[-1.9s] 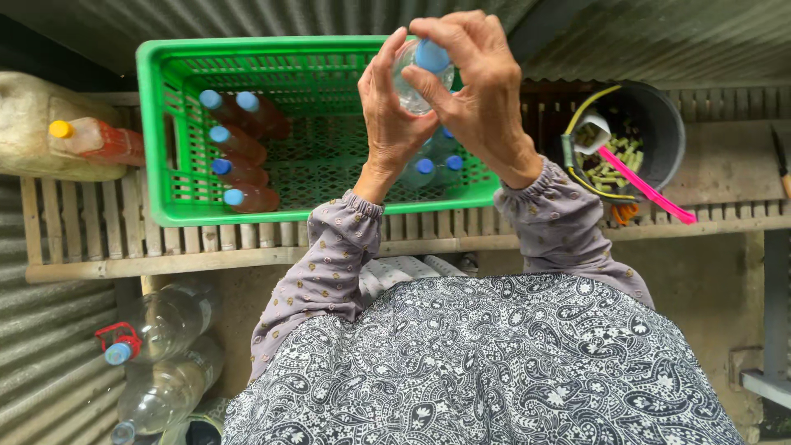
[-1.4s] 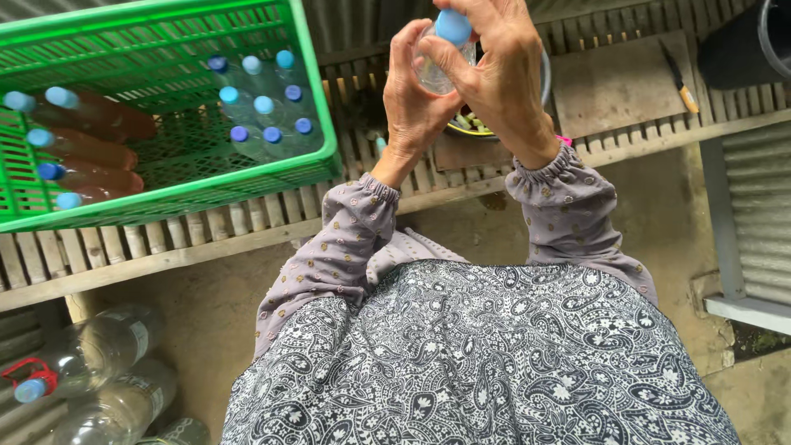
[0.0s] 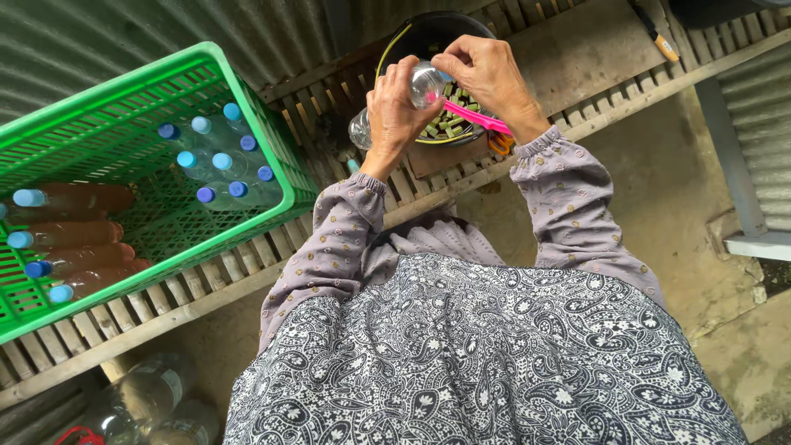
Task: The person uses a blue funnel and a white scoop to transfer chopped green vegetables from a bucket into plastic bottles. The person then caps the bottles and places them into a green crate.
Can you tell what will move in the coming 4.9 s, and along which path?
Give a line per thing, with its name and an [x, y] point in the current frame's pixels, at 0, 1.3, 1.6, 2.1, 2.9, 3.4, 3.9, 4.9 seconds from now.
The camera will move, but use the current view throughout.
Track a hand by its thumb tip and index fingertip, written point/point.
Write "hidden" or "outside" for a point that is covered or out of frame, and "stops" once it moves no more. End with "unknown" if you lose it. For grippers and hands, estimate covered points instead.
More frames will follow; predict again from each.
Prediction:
clear plastic bottle: [398, 104] [391, 95] [407, 84] [404, 91] [415, 85] [408, 105] [405, 145] [389, 134]
blue bottle cap: [445, 72] [436, 64] [464, 42] [475, 85] [453, 90] [453, 90] hidden hidden
blue funnel: hidden [475, 109] [475, 109] [475, 109] [477, 107] [503, 74] [402, 86] [388, 85]
left hand: [440, 100]/[416, 59] [432, 92]/[407, 50] [436, 105]/[401, 60] [412, 87]/[360, 63] [426, 81]/[372, 59] [425, 109]/[377, 79] [409, 145]/[391, 105] [414, 130]/[387, 97]
right hand: [435, 59]/[445, 58] [439, 49]/[438, 50] [476, 46]/[467, 32] [479, 82]/[488, 65] [486, 115]/[481, 96] [508, 82]/[512, 66] [423, 107]/[411, 76] [398, 122]/[393, 110]

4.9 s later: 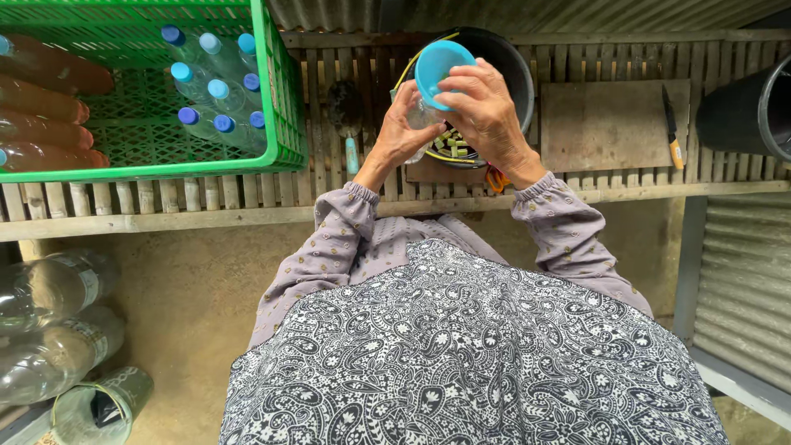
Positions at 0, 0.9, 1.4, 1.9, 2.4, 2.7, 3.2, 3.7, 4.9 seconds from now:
blue funnel: [445, 73] [424, 81] [389, 89] [394, 84] [400, 80] [408, 65] [426, 41] stops
white scoop with pink handle: hidden [466, 110] [474, 96] [475, 103] [472, 109] [498, 88] [519, 21] [480, 21] [480, 27]
left hand: [446, 127]/[434, 84] [442, 98]/[427, 85] [410, 98]/[401, 92] [415, 89]/[406, 88] [432, 90]/[391, 74] [420, 67]/[404, 70] [438, 62]/[416, 49] [444, 61]/[418, 45] [448, 56]/[419, 41]
right hand: [440, 112]/[442, 99] [473, 121]/[486, 111] [494, 111]/[496, 105] [489, 117]/[492, 111] [484, 126]/[484, 120] [508, 112]/[501, 104] [547, 74]/[535, 53] [512, 78]/[506, 47] [508, 87]/[508, 49]

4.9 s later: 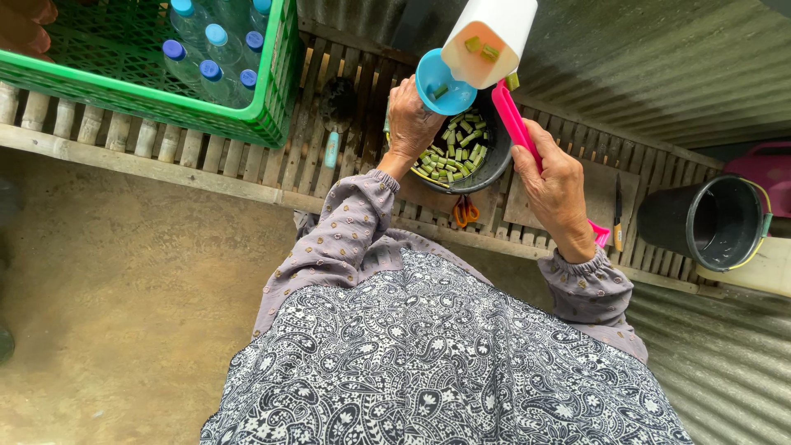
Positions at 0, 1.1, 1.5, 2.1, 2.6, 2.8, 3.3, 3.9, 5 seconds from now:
blue funnel: [445, 83] [445, 86] [446, 88] [447, 87] [448, 88] [448, 88] [433, 85] [416, 94] [415, 92]
white scoop with pink handle: [502, 89] [504, 92] [506, 94] [503, 97] [498, 98] [499, 101] [531, 108] [460, 158] [452, 170]
left hand: [457, 102]/[436, 79] [455, 102]/[437, 82] [457, 103]/[439, 83] [459, 102]/[441, 83] [459, 104]/[442, 81] [459, 104]/[440, 79] [448, 104]/[430, 93] [432, 111]/[417, 101] [430, 107]/[417, 99]
right hand: [514, 148]/[522, 116] [515, 152]/[527, 120] [518, 153]/[527, 123] [514, 154]/[524, 124] [510, 157]/[521, 124] [510, 159]/[523, 127] [532, 154]/[529, 138] [469, 175]/[471, 168] [468, 184]/[463, 179]

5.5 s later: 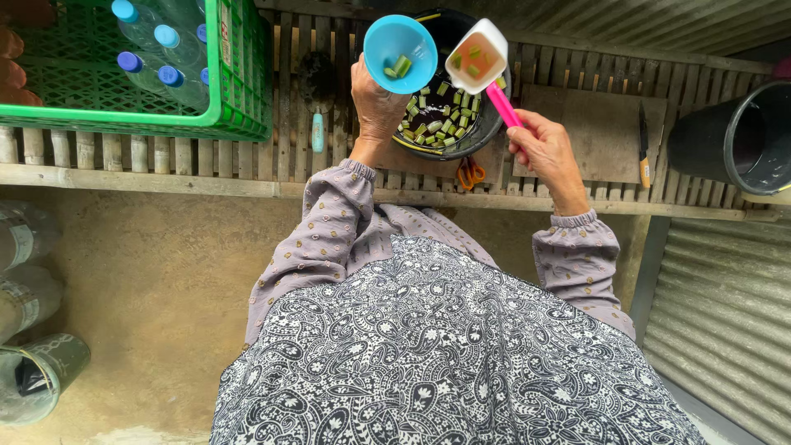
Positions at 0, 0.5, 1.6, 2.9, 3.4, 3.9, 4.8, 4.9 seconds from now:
blue funnel: [399, 54] [421, 59] [418, 57] stops
white scoop with pink handle: [493, 91] [514, 50] [480, 55] [476, 56] [475, 58] stops
left hand: [420, 74]/[403, 70] [434, 76]/[413, 55] [435, 74]/[414, 61] [432, 72]/[411, 55] [435, 72]/[413, 56] [437, 74]/[412, 50] [433, 72]/[411, 60] [433, 69]/[412, 61]
right hand: [512, 129]/[507, 114] [540, 110]/[537, 80] [508, 113]/[512, 73] [503, 116]/[509, 76] [502, 117]/[509, 78] [502, 118]/[510, 80] stops

